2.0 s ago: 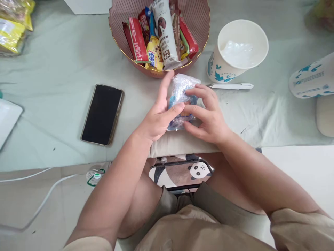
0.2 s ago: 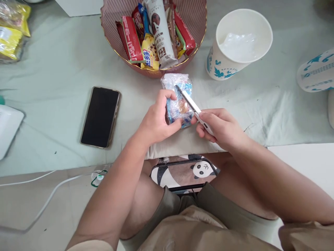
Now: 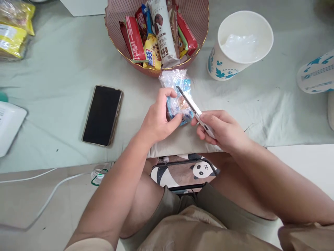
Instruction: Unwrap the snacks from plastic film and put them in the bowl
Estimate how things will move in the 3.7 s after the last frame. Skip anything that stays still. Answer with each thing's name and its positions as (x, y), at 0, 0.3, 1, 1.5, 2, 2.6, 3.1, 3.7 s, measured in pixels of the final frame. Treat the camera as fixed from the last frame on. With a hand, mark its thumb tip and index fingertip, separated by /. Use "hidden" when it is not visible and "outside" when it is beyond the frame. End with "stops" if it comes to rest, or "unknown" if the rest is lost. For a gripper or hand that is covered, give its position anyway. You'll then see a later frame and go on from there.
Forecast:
bunch of blue and white snack packets: (177, 100) (177, 96) (150, 81) (181, 118) (188, 136) (190, 116) (187, 121) (205, 109)
clear plastic film: (176, 91) (175, 88) (140, 72) (181, 111) (196, 128) (201, 92) (199, 80) (223, 76)
white utility knife: (196, 112) (196, 116) (193, 134) (219, 103) (232, 99) stops
left hand: (182, 115)/(175, 99) (184, 111)/(173, 96) (151, 102)/(135, 87) (179, 123)/(176, 103) (196, 140)/(192, 103) (187, 106)/(184, 101) (176, 98)/(172, 108) (192, 120)/(185, 128)
right hand: (194, 118)/(192, 128) (194, 124)/(192, 134) (194, 138)/(196, 152) (222, 109)/(221, 98) (208, 112)/(204, 113) (196, 112)/(198, 102) (199, 103)/(183, 105) (208, 94)/(200, 98)

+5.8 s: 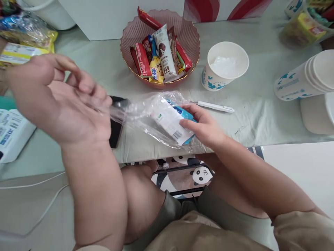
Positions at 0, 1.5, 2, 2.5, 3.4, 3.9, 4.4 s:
bunch of blue and white snack packets: (174, 121) (193, 113) (175, 122) (181, 110) (154, 57) (153, 55) (157, 56)
clear plastic film: (144, 115) (141, 104) hidden hidden (106, 111) (107, 108) (110, 111)
left hand: (55, 57)/(61, 71) (87, 78)/(88, 89) unknown
right hand: (177, 121)/(175, 111) (198, 118)/(192, 110) (182, 126)/(175, 115) (187, 118)/(184, 105) (186, 89)/(183, 70) (159, 70)/(146, 61) (137, 125)/(137, 93)

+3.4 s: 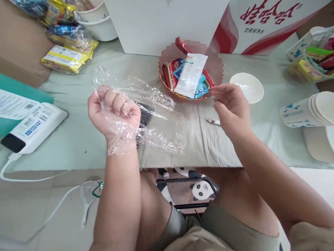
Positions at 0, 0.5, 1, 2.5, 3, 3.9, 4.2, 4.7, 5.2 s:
bunch of blue and white snack packets: (192, 77) (185, 73) (188, 74) stops
clear plastic film: (141, 115) (142, 113) (151, 117) (200, 143) (201, 162) (201, 154) (196, 142) (176, 134) (181, 127)
left hand: (97, 85)/(98, 103) (98, 84)/(101, 101) (133, 87)/(130, 101) (144, 92)/(146, 100) (198, 141)/(193, 135) (197, 130)/(188, 134) (186, 117)/(178, 122) (142, 94)/(147, 106) (142, 115)/(139, 104)
right hand: (214, 106)/(215, 91) (187, 85)/(178, 77) (173, 131)/(173, 104) (228, 114)/(220, 125) (217, 123)/(211, 144) (218, 121)/(215, 134) (223, 117)/(218, 123) (215, 134)/(214, 124) (225, 127)/(225, 120)

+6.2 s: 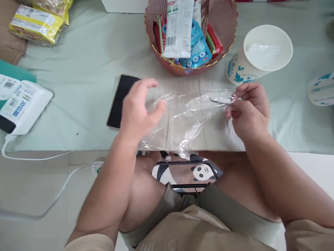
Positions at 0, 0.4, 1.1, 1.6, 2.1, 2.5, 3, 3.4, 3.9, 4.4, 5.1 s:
clear plastic film: (185, 119) (202, 125) (188, 109) (179, 106) (177, 107) (180, 110) (208, 105) (206, 110) (202, 109) (207, 98) (190, 106)
left hand: (161, 103)/(159, 85) (178, 113)/(186, 101) (168, 83)/(165, 78) (154, 89)/(150, 77) (140, 82)/(127, 70) (149, 82)/(138, 70) (163, 87)/(149, 70) (167, 96)/(157, 82) (167, 104)/(161, 80) (166, 95)/(164, 92) (150, 75)/(143, 82)
right hand: (231, 103)/(237, 93) (252, 100)/(271, 82) (213, 122)/(208, 123) (211, 131)/(206, 129) (215, 141)/(216, 147) (214, 113)/(215, 98) (264, 91)/(277, 82) (246, 106)/(249, 93) (239, 110)/(245, 93) (244, 104)/(245, 106) (228, 122)/(237, 91)

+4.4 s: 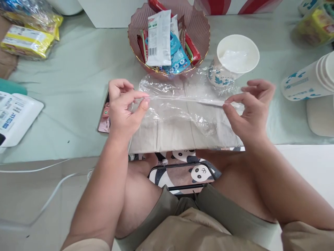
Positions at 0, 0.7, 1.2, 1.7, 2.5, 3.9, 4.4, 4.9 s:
clear plastic film: (188, 101) (175, 109) (175, 107) (181, 99) (175, 123) (185, 100) (185, 125) (182, 113)
left hand: (149, 100)/(148, 98) (133, 84)/(130, 90) (138, 83)/(132, 88) (156, 102)/(139, 79) (152, 106)/(145, 77) (164, 109)/(171, 100) (182, 120)/(169, 105) (180, 108)/(170, 103)
right hand: (222, 104)/(223, 106) (209, 121)/(216, 93) (214, 112)/(226, 84) (230, 105)/(239, 86) (182, 135)/(188, 137) (198, 112)/(196, 100) (203, 110)/(203, 113) (191, 113)/(193, 113)

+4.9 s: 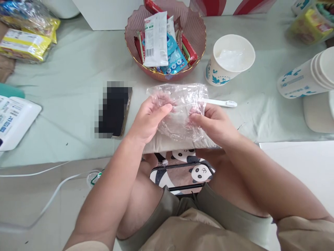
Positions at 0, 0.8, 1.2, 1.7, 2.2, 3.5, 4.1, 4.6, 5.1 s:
clear plastic film: (180, 113) (185, 121) (179, 121) (182, 122) (182, 113) (226, 62) hidden hidden hidden
left hand: (178, 108)/(168, 103) (162, 103)/(164, 111) (170, 122)/(166, 110) (173, 116)/(179, 106) (180, 116)/(182, 107) (184, 115)/(182, 97) (45, 73)/(57, 69) (15, 95)/(36, 96) (43, 95)/(49, 101)
right hand: (190, 112)/(191, 113) (204, 106)/(202, 116) (195, 113)/(195, 101) (185, 132)/(185, 133) (186, 118)/(188, 105) (227, 66)/(227, 67) (204, 41)/(201, 36) (65, 53)/(57, 46) (34, 62)/(15, 53)

